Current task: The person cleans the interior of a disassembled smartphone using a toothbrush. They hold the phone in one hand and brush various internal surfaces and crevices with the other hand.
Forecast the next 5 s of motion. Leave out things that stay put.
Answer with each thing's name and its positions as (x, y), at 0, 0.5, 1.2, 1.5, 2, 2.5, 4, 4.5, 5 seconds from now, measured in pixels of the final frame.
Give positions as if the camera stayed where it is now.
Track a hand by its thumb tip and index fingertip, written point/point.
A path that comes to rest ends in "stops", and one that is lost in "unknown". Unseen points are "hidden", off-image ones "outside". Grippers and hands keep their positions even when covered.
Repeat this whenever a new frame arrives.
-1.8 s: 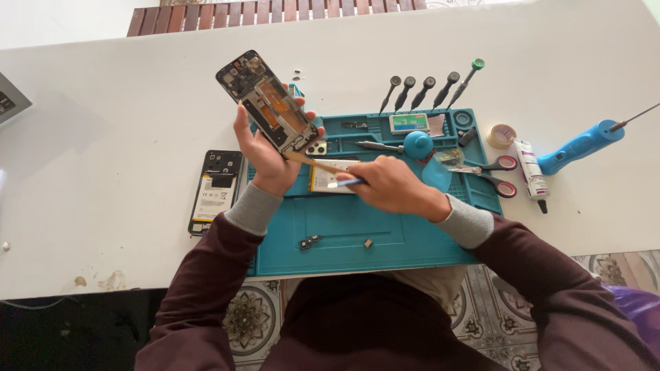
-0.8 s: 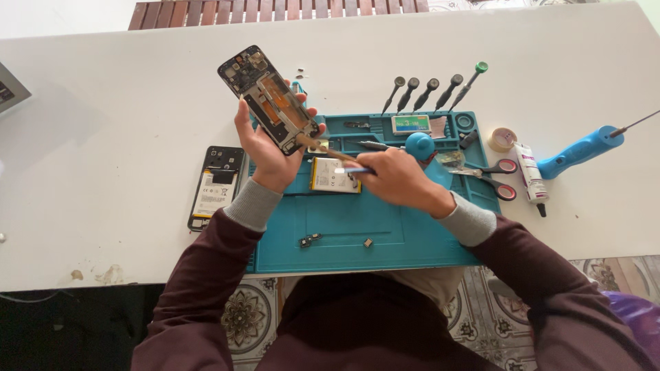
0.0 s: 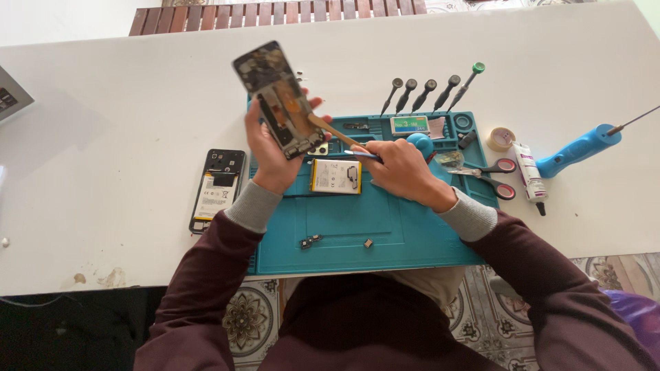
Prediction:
opened phone frame: (278, 99) (268, 100) (286, 107) (303, 110) (316, 118) (309, 115) (324, 121) (288, 104) (268, 103)
wooden toothbrush: (348, 139) (343, 144) (349, 133) (355, 120) (363, 114) (358, 119) (342, 143) (333, 162) (337, 153)
blue-handled pry tool: (362, 155) (358, 160) (363, 152) (370, 144) (377, 140) (372, 142) (357, 163) (350, 176) (354, 167)
left hand: (253, 104)/(301, 88) (244, 103)/(287, 83) (257, 108)/(301, 95) (278, 114)/(326, 105) (293, 120)/(337, 115) (291, 118)/(331, 114) (298, 124)/(338, 125) (251, 114)/(307, 96) (227, 105)/(280, 78)
right hand: (356, 153)/(365, 162) (350, 157)/(365, 169) (357, 150)/(363, 158) (363, 142)/(364, 144) (367, 135)/(372, 147) (363, 137)/(367, 146) (349, 160)/(359, 167) (346, 177)/(343, 173) (348, 167)/(356, 170)

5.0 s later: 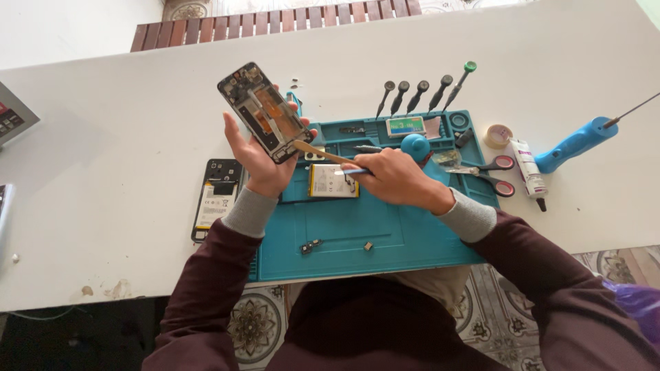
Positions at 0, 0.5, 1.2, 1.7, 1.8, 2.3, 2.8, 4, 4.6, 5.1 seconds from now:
opened phone frame: (265, 112) (259, 112) (275, 116) (326, 136) (339, 145) (334, 142) (291, 118) (257, 112) (248, 114) (261, 114)
wooden toothbrush: (335, 158) (337, 147) (342, 141) (355, 123) (359, 117) (345, 140) (334, 155) (335, 151) (339, 148) (343, 142)
blue-handled pry tool: (353, 171) (354, 163) (359, 159) (370, 146) (375, 143) (362, 160) (354, 174) (356, 166) (357, 162) (360, 157)
left hand: (225, 117)/(275, 88) (221, 118)/(268, 87) (270, 131)/(292, 97) (314, 146)/(347, 139) (325, 153)/(357, 150) (318, 144)/(349, 145) (272, 129)/(304, 98) (223, 118)/(261, 83) (224, 123)/(250, 84) (242, 123)/(268, 85)
right hand: (347, 172)/(355, 173) (348, 160)/(363, 169) (352, 156)/(357, 163) (364, 143)/(364, 148) (366, 139)/(369, 150) (354, 158)/(352, 160) (345, 172)/(360, 179) (348, 163)/(367, 175) (350, 161)/(363, 170) (352, 158)/(353, 160)

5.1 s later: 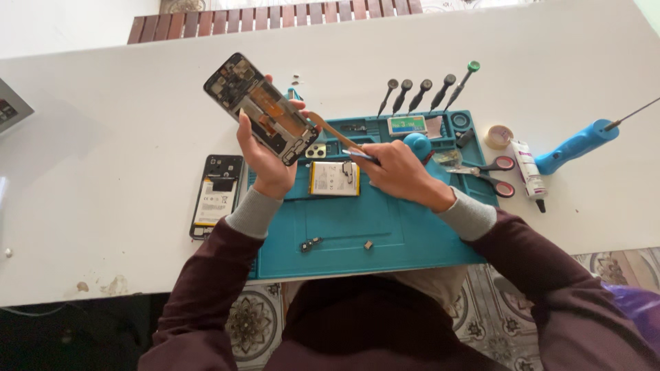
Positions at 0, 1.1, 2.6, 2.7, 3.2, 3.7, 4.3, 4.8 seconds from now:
opened phone frame: (261, 109) (306, 121) (320, 124) (317, 125) (283, 112) (272, 113) (268, 112) (265, 112)
wooden toothbrush: (343, 139) (354, 124) (342, 156) (342, 157) (335, 164) (333, 167) (336, 163) (338, 154)
blue-handled pry tool: (360, 155) (368, 145) (355, 170) (356, 172) (353, 176) (351, 180) (355, 174) (358, 167)
left hand: (242, 118)/(269, 80) (282, 129)/(332, 120) (296, 129)/(337, 111) (295, 128)/(334, 110) (260, 115)/(295, 91) (267, 109)/(283, 86) (247, 112)/(282, 84) (243, 112)/(279, 85)
right hand: (352, 156)/(353, 157) (362, 143)/(360, 146) (349, 171)/(359, 178) (349, 173)/(358, 178) (349, 179)/(347, 177) (348, 182)/(346, 179) (348, 177)/(346, 174) (350, 169)/(368, 175)

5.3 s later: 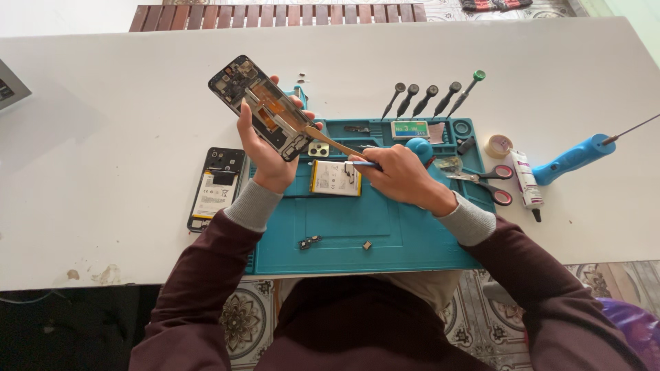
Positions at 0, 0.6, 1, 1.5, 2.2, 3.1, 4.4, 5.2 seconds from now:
opened phone frame: (262, 107) (265, 109) (267, 109) (290, 115) (286, 109) (325, 126) (324, 132) (332, 125)
wooden toothbrush: (342, 147) (342, 148) (343, 142) (345, 143) (341, 158) (352, 125) (349, 123) (371, 104)
blue-handled pry tool: (361, 163) (361, 163) (362, 159) (361, 159) (354, 175) (363, 158) (375, 145) (388, 134)
left hand: (245, 108)/(277, 80) (248, 110)/(282, 83) (246, 108)/(269, 84) (276, 115)/(302, 92) (259, 106)/(308, 86) (315, 121)/(332, 113) (329, 135)/(345, 125) (321, 125)/(340, 120)
right hand: (352, 162)/(365, 173) (353, 163)/(368, 173) (353, 160)/(363, 169) (354, 160)/(362, 167) (349, 176)/(348, 171) (349, 168)/(359, 153) (343, 185)/(364, 157) (359, 160)/(374, 151)

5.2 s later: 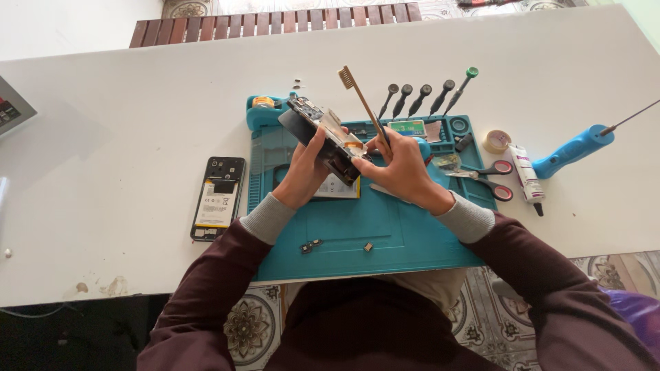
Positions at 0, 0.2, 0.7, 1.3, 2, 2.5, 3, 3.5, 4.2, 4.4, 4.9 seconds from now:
opened phone frame: (329, 129) (333, 126) (333, 123) (335, 118) (336, 110) (322, 134) (312, 177) (327, 182) stops
phone display panel: (309, 139) (312, 141) (315, 139) (316, 140) (299, 134) (233, 122) (222, 122) (259, 126) (296, 129) (305, 137) (313, 141)
wooden toothbrush: (366, 106) (367, 104) (359, 110) (373, 100) (385, 92) (372, 105) (351, 132) (349, 136) (331, 166) (337, 152) (342, 141)
blue-handled pry tool: (385, 135) (386, 136) (379, 141) (388, 135) (392, 130) (387, 140) (375, 158) (378, 157) (359, 167) (361, 154) (367, 145)
left hand: (317, 129)/(337, 123) (322, 129)/(334, 126) (327, 133)/(328, 134) (320, 125)/(330, 128) (294, 115)/(303, 107) (198, 120)/(217, 98) (171, 137)/(183, 105) (205, 115)/(260, 100) (249, 109)/(309, 102) (263, 110)/(322, 107) (310, 132)/(329, 120)
right hand: (357, 162)/(372, 152) (360, 153)/(379, 156) (358, 150)/(374, 158) (367, 143)/(375, 152) (374, 134)/(379, 145) (360, 149)/(379, 155) (352, 194)/(360, 159) (358, 165)/(365, 163) (346, 178)/(367, 183) (350, 166)/(365, 175) (354, 156)/(369, 167)

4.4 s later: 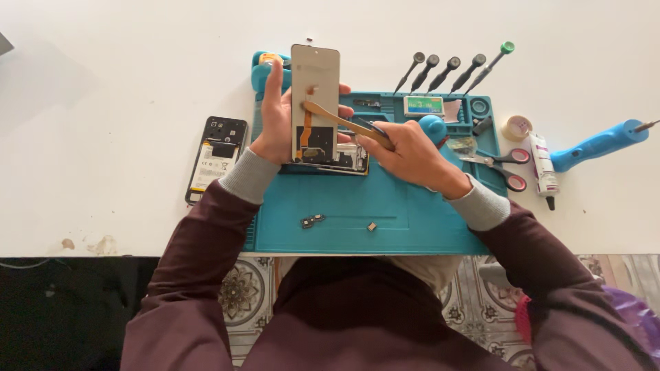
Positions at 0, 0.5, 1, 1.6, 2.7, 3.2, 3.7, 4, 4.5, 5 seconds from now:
phone display panel: (315, 103) (322, 109) (328, 115) (336, 123) (274, 72) (289, 77) (310, 94) (320, 101) (333, 106) (336, 111)
wooden toothbrush: (348, 124) (354, 111) (364, 95) (365, 100) (353, 117) (352, 113) (359, 102) (370, 85) (375, 81) (369, 91)
blue-handled pry tool: (373, 128) (381, 119) (392, 110) (391, 115) (381, 127) (380, 125) (387, 117) (399, 110) (402, 111) (398, 115)
left hand: (271, 68)/(335, 71) (321, 98)/(342, 87) (329, 100)/(351, 93) (339, 113)/(353, 91) (248, 46)/(283, 38) (257, 54)/(294, 47) (286, 58)/(325, 59) (297, 65)/(339, 66) (307, 71)/(355, 91) (321, 81)/(357, 88)
right hand: (361, 140)/(375, 151) (366, 129)/(381, 143) (375, 116)/(390, 134) (376, 119)/(386, 134) (364, 134)/(381, 148) (365, 130)/(378, 143) (370, 121)/(385, 138) (378, 109)/(391, 129) (382, 107)/(394, 129) (377, 116)/(390, 135)

